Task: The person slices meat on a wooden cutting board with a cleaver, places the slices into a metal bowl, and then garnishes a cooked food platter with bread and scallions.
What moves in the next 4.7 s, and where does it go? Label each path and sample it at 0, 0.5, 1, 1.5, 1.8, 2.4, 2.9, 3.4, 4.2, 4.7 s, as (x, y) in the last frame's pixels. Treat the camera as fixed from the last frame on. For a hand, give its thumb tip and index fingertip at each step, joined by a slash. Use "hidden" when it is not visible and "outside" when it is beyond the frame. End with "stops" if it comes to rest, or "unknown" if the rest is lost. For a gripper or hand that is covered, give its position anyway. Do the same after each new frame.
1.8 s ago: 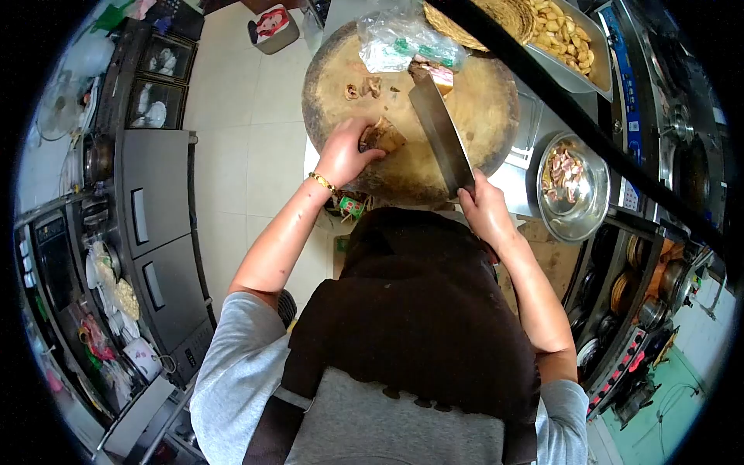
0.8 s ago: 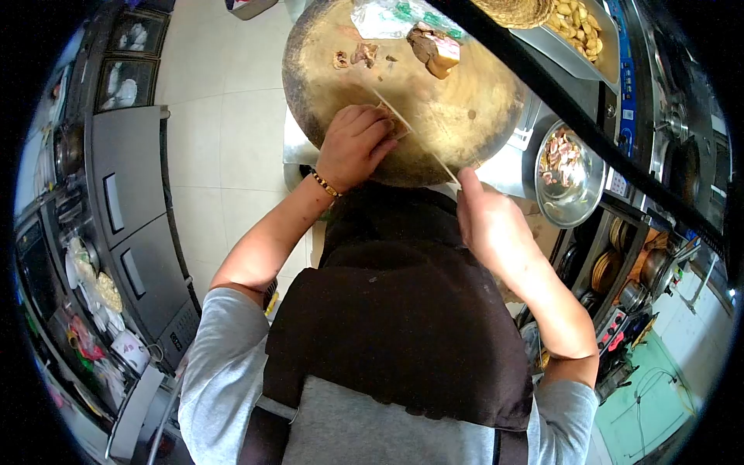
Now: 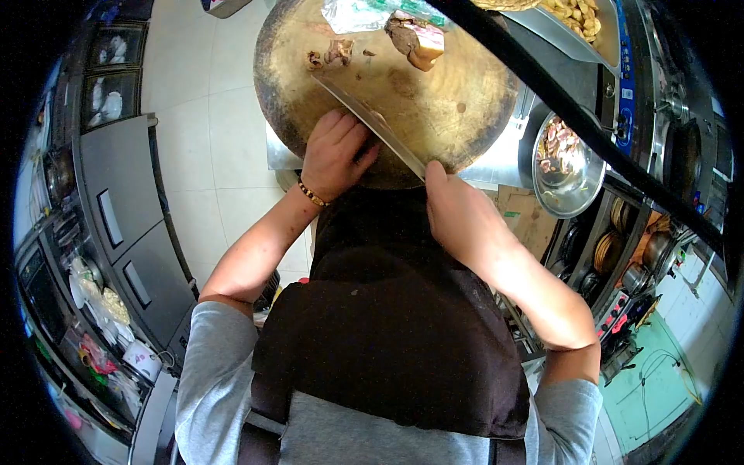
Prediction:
steel cleaver: (374, 123) (370, 115) (395, 137) (376, 117) (364, 113) (389, 133) (365, 108) (385, 131) (362, 103) (384, 129)
small brown piece of cured pork: (370, 135) (370, 119) (373, 123) (369, 122) (367, 122) (375, 130) (370, 124) (372, 134) stops
left hand: (372, 144)/(373, 124) (371, 145)/(370, 126) (375, 146)/(371, 130) (372, 146)/(368, 132) (371, 147)/(367, 133) (372, 148)/(366, 137) (372, 149)/(367, 136) (369, 148)/(366, 140) stops
right hand: (443, 195)/(439, 184) (429, 179)/(434, 173) (453, 206)/(458, 193) (432, 183)/(437, 168) (418, 169)/(421, 151) (443, 197)/(450, 185) (418, 170)/(420, 153) (446, 192)/(447, 168) (411, 159)/(412, 139) (439, 192)/(441, 174)

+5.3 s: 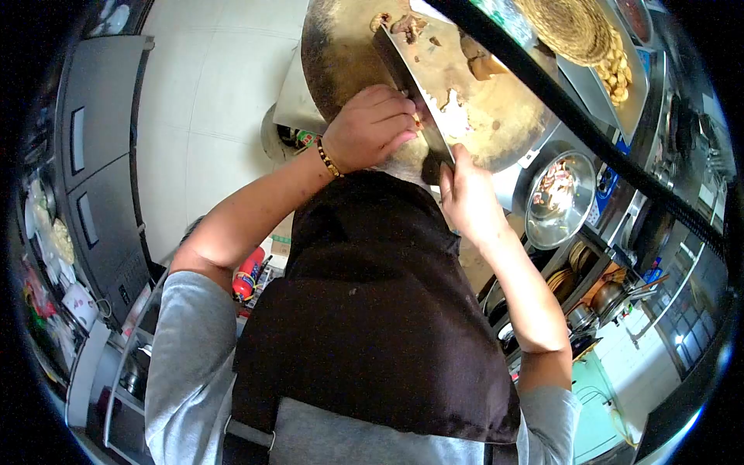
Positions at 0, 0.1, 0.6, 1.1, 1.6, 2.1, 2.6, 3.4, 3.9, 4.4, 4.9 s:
steel cleaver: (415, 98) (420, 95) (427, 118) (411, 97) (440, 116) (416, 102) (403, 82) (409, 106) (400, 90) (426, 122) (418, 112)
small brown piece of cured pork: (416, 119) (416, 122) (412, 125) (412, 121) (406, 127) (409, 124) (408, 123) (403, 123) stops
left hand: (411, 132)/(409, 123) (410, 135)/(409, 127) (407, 133)/(406, 125) (408, 133)/(407, 124) (404, 132)/(404, 123) (402, 132)/(404, 123) (399, 132)/(402, 124) (390, 134)/(390, 129) stops
right hand: (445, 170)/(450, 149) (449, 167)/(457, 148) (461, 193)/(467, 177) (447, 177)/(451, 153) (480, 194)/(485, 177) (455, 176)/(461, 159) (440, 152)/(445, 132) (453, 177)/(457, 163) (437, 160)/(443, 143) (468, 194)/(473, 178) (450, 182)/(451, 154)

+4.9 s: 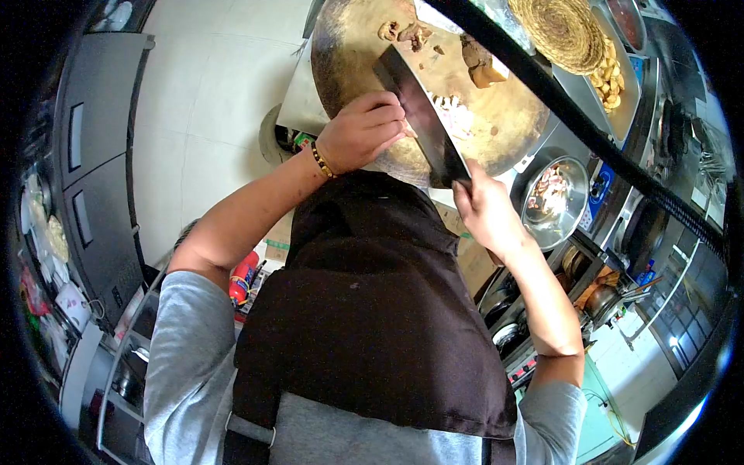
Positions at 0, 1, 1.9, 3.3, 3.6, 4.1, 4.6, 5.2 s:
steel cleaver: (423, 116) (413, 104) (427, 94) (416, 91) (417, 121) (393, 92) (414, 90) (406, 110)
small brown piece of cured pork: (406, 128) (403, 127) (390, 122) (390, 123) stops
right hand: (452, 183)/(454, 158) (452, 175)/(456, 160) (455, 168)/(461, 152) (455, 168)/(457, 146) (458, 197)/(455, 182) (430, 162)/(431, 148) (434, 156)/(437, 145) (442, 180)/(443, 171)

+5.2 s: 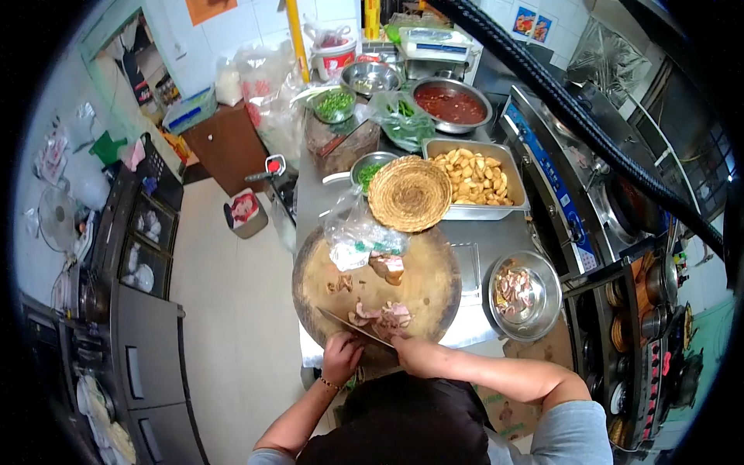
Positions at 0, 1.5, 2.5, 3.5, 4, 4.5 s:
steel cleaver: (356, 329) (356, 336) (352, 331) (346, 322) (365, 314) (361, 319)
right hand: (399, 353)/(398, 348) (399, 362)/(397, 352) (394, 358)/(390, 344) (381, 350)/(378, 335) (400, 341)/(395, 327) (401, 347)/(397, 333)

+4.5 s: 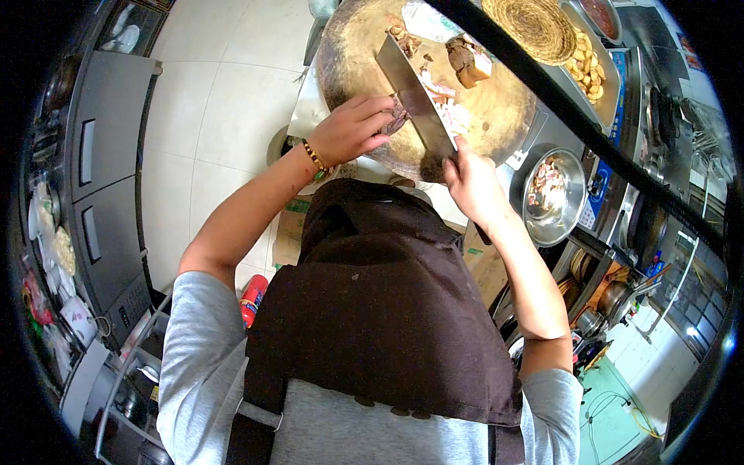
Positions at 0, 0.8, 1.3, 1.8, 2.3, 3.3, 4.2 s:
steel cleaver: (416, 99) (412, 112) (395, 85) (412, 84) (405, 88) (413, 104) (407, 103)
left hand: (382, 139)/(386, 119) (392, 135)/(389, 120) (391, 135)/(394, 117) (390, 123)/(385, 110) (389, 123)/(385, 115) stops
right hand: (449, 163)/(453, 142) (446, 184)/(451, 165) (424, 149)/(429, 129) (435, 143)/(439, 122) (436, 148)/(439, 128) (452, 160)/(455, 146) (447, 169)/(446, 147)

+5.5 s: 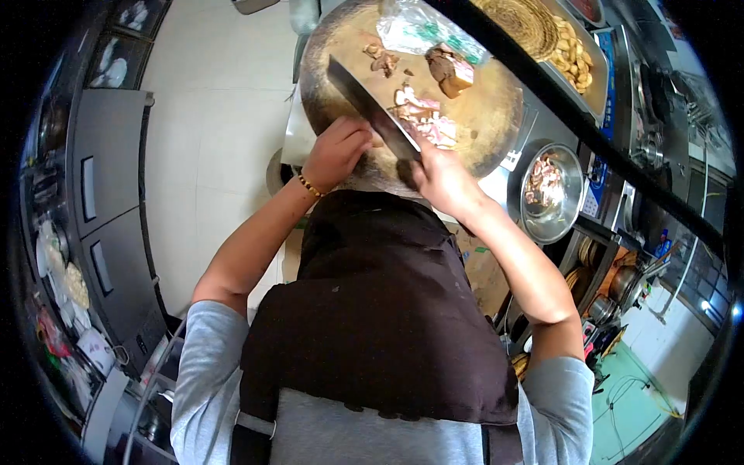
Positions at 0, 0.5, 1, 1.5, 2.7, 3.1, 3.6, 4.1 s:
steel cleaver: (373, 110) (371, 111) (362, 110) (357, 108) (351, 108) (348, 112) (347, 108) (353, 106)
small brown piece of cured pork: (375, 138) (375, 140) (370, 143) (370, 142) (363, 142) (360, 144) (358, 143) (355, 140)
left hand: (368, 145)/(369, 136) (367, 150)/(367, 145) (366, 151)/(364, 147) (363, 148)/(364, 143) (355, 149)/(357, 144) stops
right hand: (416, 168)/(414, 143) (411, 168)/(410, 144) (404, 166)/(404, 145) (405, 168)/(403, 147) (397, 160)/(394, 138) (395, 166)/(390, 144) (392, 164)/(389, 144) (389, 157)/(388, 139)

